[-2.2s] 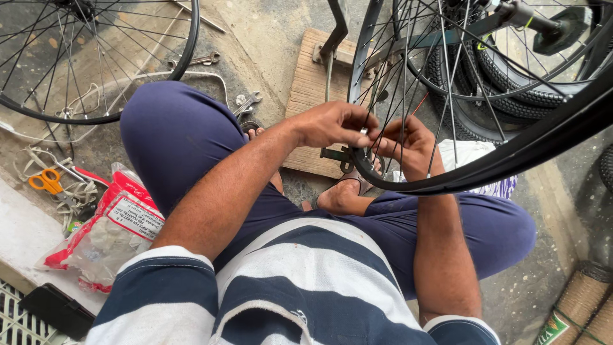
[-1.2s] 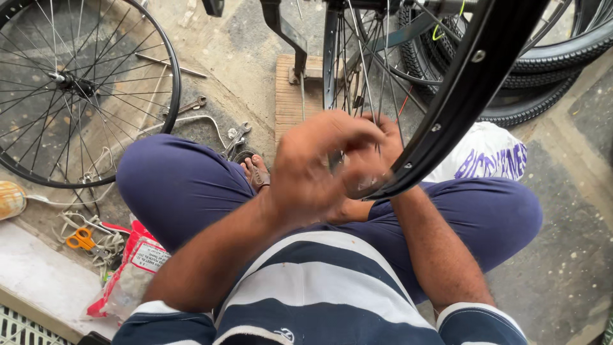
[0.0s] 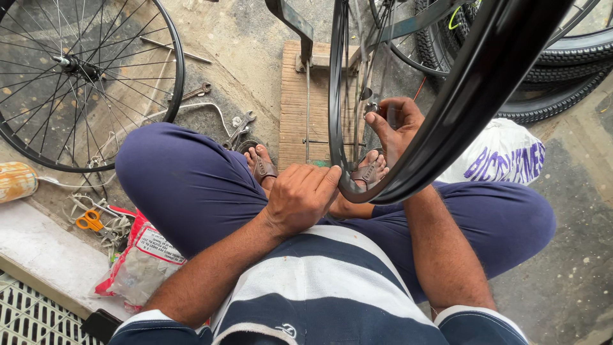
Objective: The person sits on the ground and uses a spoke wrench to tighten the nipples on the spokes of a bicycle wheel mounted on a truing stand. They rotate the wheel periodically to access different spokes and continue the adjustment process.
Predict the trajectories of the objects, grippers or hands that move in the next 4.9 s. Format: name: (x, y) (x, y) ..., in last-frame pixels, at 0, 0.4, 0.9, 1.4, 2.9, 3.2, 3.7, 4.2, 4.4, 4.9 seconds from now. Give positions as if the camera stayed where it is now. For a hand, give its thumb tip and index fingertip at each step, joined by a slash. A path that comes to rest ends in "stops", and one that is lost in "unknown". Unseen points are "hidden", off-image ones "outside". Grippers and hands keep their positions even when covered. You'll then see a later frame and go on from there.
black spoked bicycle wheel: (426, 77) (428, 76) (425, 77) (448, 59) (437, 52) (439, 53) (440, 52) (444, 52) (444, 53) (445, 60)
small metal spoke wrench: (373, 107) (374, 107) (368, 109) (356, 118) (345, 133) (351, 124) (346, 132) (351, 140) (355, 139) (349, 129)
left hand: (338, 185)/(335, 166) (339, 184)/(336, 166) (345, 195)/(338, 174) (354, 93)/(336, 57) (353, 105)/(351, 84) (351, 105)/(343, 95) (349, 114)/(343, 114) (352, 138)/(350, 128) (356, 140)/(344, 126) (350, 114)/(343, 101)
right hand: (368, 115)/(380, 107) (368, 114)/(381, 106) (365, 117)/(376, 109) (351, 126)/(353, 110) (344, 138)/(352, 132) (360, 130)/(358, 117) (361, 138)/(355, 130) (357, 149)/(355, 141) (359, 135)/(358, 128) (348, 127)/(348, 118)

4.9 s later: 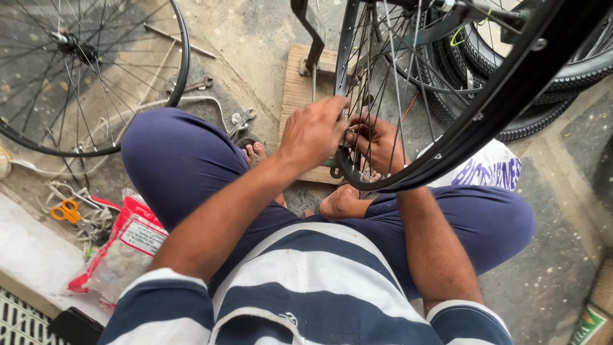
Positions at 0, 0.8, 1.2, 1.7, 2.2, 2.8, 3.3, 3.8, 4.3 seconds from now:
black spoked bicycle wheel: (445, 77) (430, 91) (432, 94) (434, 93) (444, 93) (424, 95) stops
small metal spoke wrench: (349, 135) (372, 117) (372, 118) (374, 114) (382, 113) (376, 113) stops
left hand: (354, 120)/(348, 107) (341, 183)/(340, 165) (344, 184)/(341, 166) (360, 212)/(339, 168) (418, 57)/(419, 27) (341, 177)/(337, 163) (350, 190)/(347, 175) stops
right hand: (348, 133)/(348, 125) (376, 118)/(380, 109) (376, 119)/(378, 113) (377, 119)/(380, 111) (381, 112)/(382, 106) (378, 114)/(380, 107) (377, 112)/(380, 106) (377, 110)/(380, 106) (375, 115)/(377, 108)

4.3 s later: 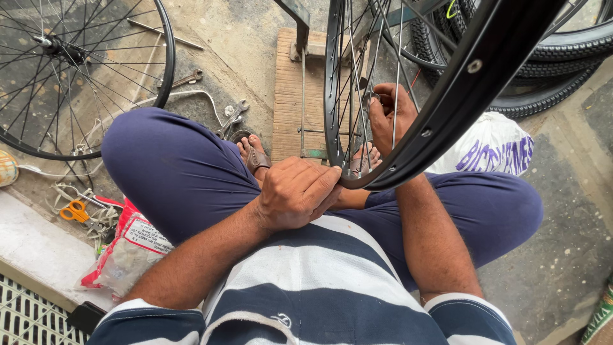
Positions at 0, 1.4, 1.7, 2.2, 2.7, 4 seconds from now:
black spoked bicycle wheel: (423, 77) (447, 39) (449, 42) (447, 36) (445, 40) (439, 43)
small metal spoke wrench: (371, 98) hidden (341, 122) (347, 121) (347, 127) (345, 130)
left hand: (342, 185)/(339, 170) (352, 119)/(338, 94) (353, 104)/(339, 80) (358, 101)/(342, 54) (358, 103)/(343, 57) (361, 104)/(346, 61)
right hand: (373, 99)/(375, 91) (357, 136)/(348, 112) (349, 128)/(345, 114) (346, 114)/(347, 108) (351, 130)/(346, 121) (352, 133)/(343, 123)

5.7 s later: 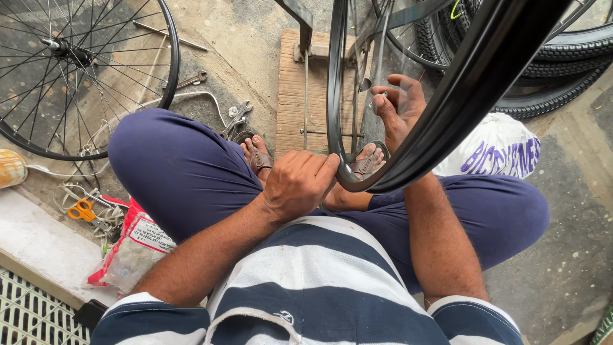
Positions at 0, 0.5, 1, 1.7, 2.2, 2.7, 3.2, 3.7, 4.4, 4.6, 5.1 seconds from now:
black spoked bicycle wheel: (426, 77) (432, 75) (435, 79) (422, 74) (423, 74) (423, 73) (423, 74) (431, 60) (437, 38) (440, 40) (442, 40)
small metal spoke wrench: (377, 100) (377, 101) (380, 94) (374, 98) (374, 98) (374, 98) (372, 98) (353, 104) (339, 124) (341, 123) (360, 113)
left hand: (335, 173)/(333, 155) (351, 195)/(336, 152) (374, 74)/(387, 56) (339, 181)/(329, 159) (336, 172)/(331, 155) (333, 169)/(332, 154) (342, 181)/(336, 165) (331, 103)/(327, 92) (349, 104)/(343, 80) (349, 103)/(343, 79) (341, 92)/(344, 88)
right hand: (377, 96)/(390, 79) (378, 96)/(392, 78) (378, 92)/(396, 73) (374, 94)/(391, 74) (375, 94)/(391, 75) (371, 94)/(388, 75) (373, 94)/(388, 74) (354, 110)/(366, 79) (342, 126)/(337, 116) (336, 122)/(335, 113) (358, 121)/(354, 106)

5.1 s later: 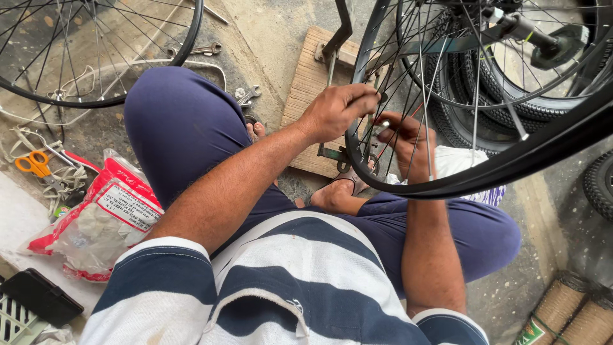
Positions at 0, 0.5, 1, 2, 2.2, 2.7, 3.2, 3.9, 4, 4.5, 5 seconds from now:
black spoked bicycle wheel: (479, 81) (477, 76) (465, 77) (455, 101) (449, 104) (449, 104) (451, 100) (457, 58) (466, 40) (437, 15) (437, 15)
small metal spoke wrench: (381, 127) (362, 137) (357, 132) (392, 114) (392, 110) (393, 110) (393, 108) hidden hidden hidden hidden
left hand: (374, 104)/(373, 101) (368, 124)/(372, 116) (358, 146)/(365, 127) (375, 189)/(370, 172) (355, 181)/(358, 163) (357, 179)/(361, 161) (359, 179)/(360, 162) (355, 191)/(353, 181) (355, 194)/(353, 184) (308, 135)/(309, 125) (311, 127)/(304, 136)
right hand: (378, 135)/(377, 119) (365, 134)/(366, 125) (374, 138)/(371, 126) (386, 122)/(399, 115) (388, 119)/(400, 112) (389, 118)/(400, 111) (390, 117)/(402, 110) (358, 132)/(363, 126) (348, 136)/(352, 129) (367, 137)/(366, 141) (368, 150)/(365, 148)

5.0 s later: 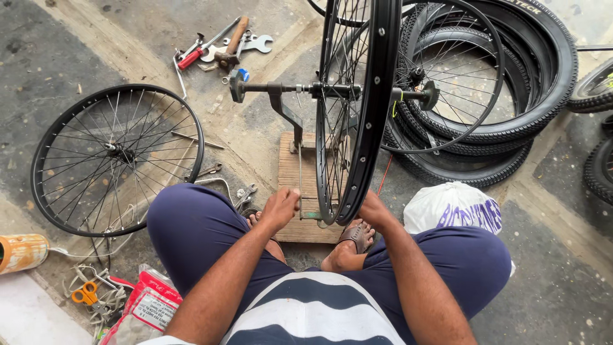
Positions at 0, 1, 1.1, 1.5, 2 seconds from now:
black spoked bicycle wheel: (354, 96) (358, 129) (355, 133) (344, 136) (344, 136)
left hand: (295, 192)/(294, 202) (311, 165)/(322, 174) (291, 176)/(298, 184) (279, 162)/(276, 165) (281, 166)/(279, 170)
right hand: (346, 198)/(345, 198) (357, 95)/(352, 89) (355, 96)/(352, 93) (352, 129)/(351, 106) (300, 218)/(320, 176)

